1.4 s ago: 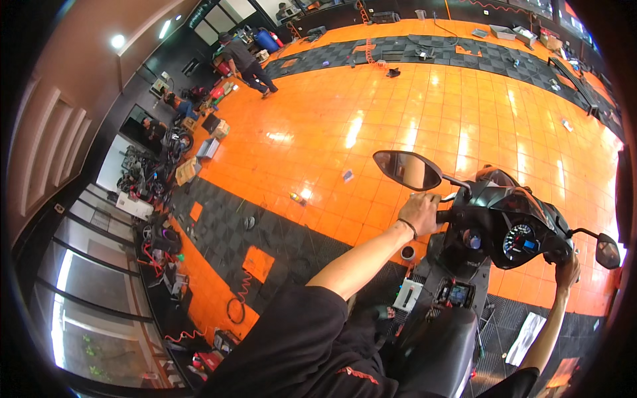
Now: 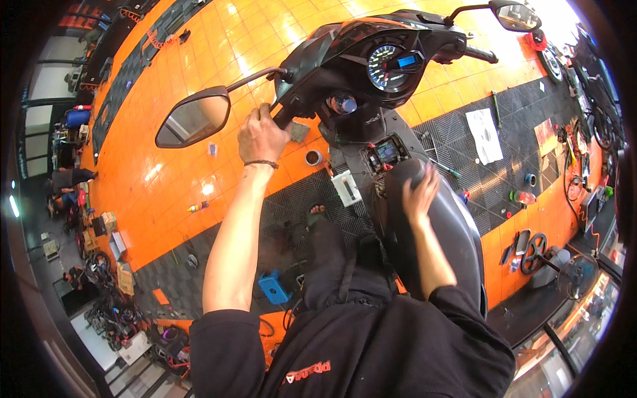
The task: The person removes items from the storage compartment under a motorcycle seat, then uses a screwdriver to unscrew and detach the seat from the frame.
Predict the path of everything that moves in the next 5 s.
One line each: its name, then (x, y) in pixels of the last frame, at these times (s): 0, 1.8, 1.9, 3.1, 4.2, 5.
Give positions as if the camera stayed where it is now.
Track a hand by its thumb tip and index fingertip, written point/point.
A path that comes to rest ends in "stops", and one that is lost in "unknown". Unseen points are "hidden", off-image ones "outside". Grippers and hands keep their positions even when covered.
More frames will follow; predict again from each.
black motorcycle seat: (443, 234) (443, 234) (443, 234) (443, 234) (443, 234) (425, 215)
left hand: (289, 123)/(267, 108) (224, 213)/(227, 211) (219, 214)/(223, 211) (301, 166)/(317, 163) stops
right hand: (411, 179)/(430, 162) (243, 251)/(244, 255) (240, 251)/(241, 255) (354, 194)/(363, 183) (350, 197)/(359, 189) (397, 251)/(411, 251)

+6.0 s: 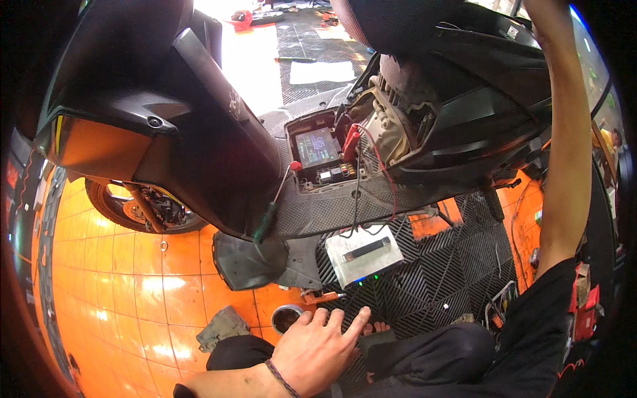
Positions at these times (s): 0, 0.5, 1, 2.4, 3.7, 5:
left hand: (352, 352)/(364, 310) (348, 360)/(360, 324) (348, 367)/(361, 328) (351, 339)/(367, 306) (531, 104)/(501, 96) (512, 42)/(477, 15)

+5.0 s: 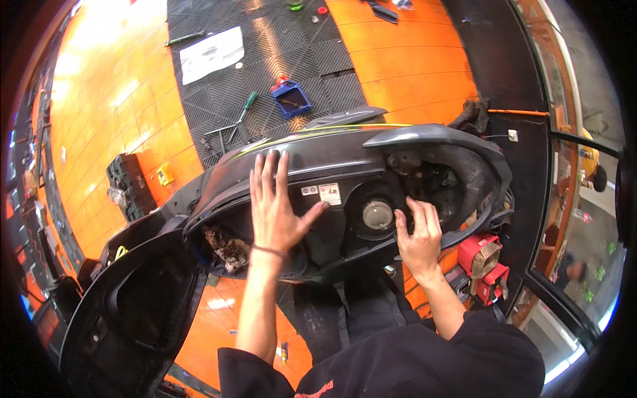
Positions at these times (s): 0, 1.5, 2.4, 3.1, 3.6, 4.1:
left hand: (326, 203)/(285, 152) (230, 213)/(212, 194) (257, 311)/(253, 300) (291, 281)/(305, 253) (336, 265)/(352, 248) (365, 267)/(380, 271)
right hand: (399, 212)/(410, 200) (227, 149)/(240, 130) (286, 125)/(295, 117) (304, 104)/(314, 90) (316, 157)/(313, 121) (397, 224)/(401, 192)

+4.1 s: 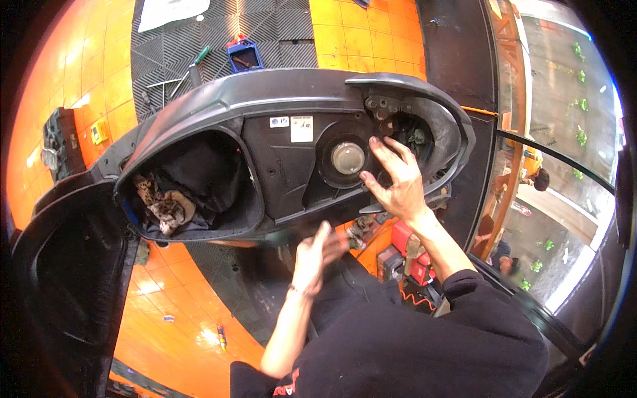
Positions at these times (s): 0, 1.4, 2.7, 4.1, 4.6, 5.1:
dark gray jacket: (204, 179) (204, 179) (164, 197) (245, 181) (226, 195) (253, 168)
left hand: (326, 224)/(338, 232) (159, 245)/(143, 239) (197, 256)/(148, 250) (307, 253)/(292, 224) (247, 231)/(189, 216) (295, 217)/(274, 184)
right hand: (365, 175)/(373, 140) (218, 173)/(203, 141) (190, 191)/(182, 173) (262, 131)/(235, 98) (265, 175)/(244, 171) (222, 180)/(218, 114)

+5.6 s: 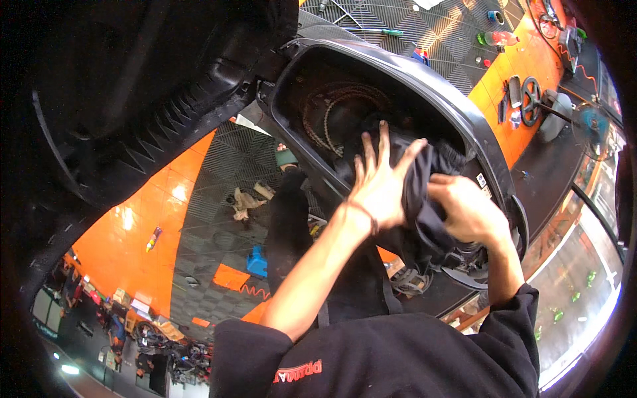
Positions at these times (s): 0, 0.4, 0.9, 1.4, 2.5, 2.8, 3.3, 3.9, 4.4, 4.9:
dark gray jacket: (423, 194) (424, 198) (234, 278) (253, 275) (268, 279) (277, 279) (277, 281) (283, 282) (284, 280) (286, 278)
coiled braided bungee cord: (336, 114) (336, 114) (336, 114) (350, 122) (351, 117) (342, 127) (342, 115) stops
left hand: (401, 209)/(418, 140) (384, 213)/(394, 173) (224, 287)/(221, 256) (248, 303)/(245, 278) (256, 309)/(255, 286) (264, 310)/(263, 288) (266, 311)/(265, 289) (270, 313)/(269, 293) stops
right hand: (433, 217)/(427, 196) (472, 164)/(463, 126) (401, 138)/(397, 129) (374, 143)/(369, 143) (316, 149)/(317, 145) (337, 105)/(334, 106) (369, 148)/(364, 142) (376, 136)/(356, 122) (377, 140)/(373, 138) (375, 139)/(368, 138)

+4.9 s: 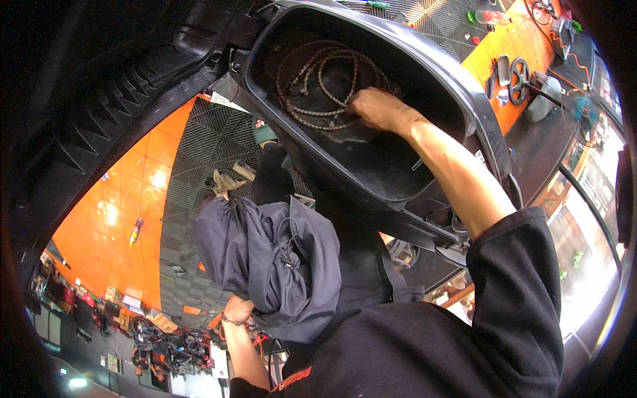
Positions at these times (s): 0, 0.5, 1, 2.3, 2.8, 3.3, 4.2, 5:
coiled braided bungee cord: (323, 86) (322, 86) (322, 86) (335, 81) (354, 69) (354, 94) (331, 91) (332, 88)
right hand: (362, 112)/(354, 111) (339, 102)/(336, 108) (345, 95)/(343, 99) (296, 96)/(301, 94) (356, 82)/(372, 69) (345, 151)/(357, 138) (364, 68)/(360, 65) (346, 83)/(351, 78)

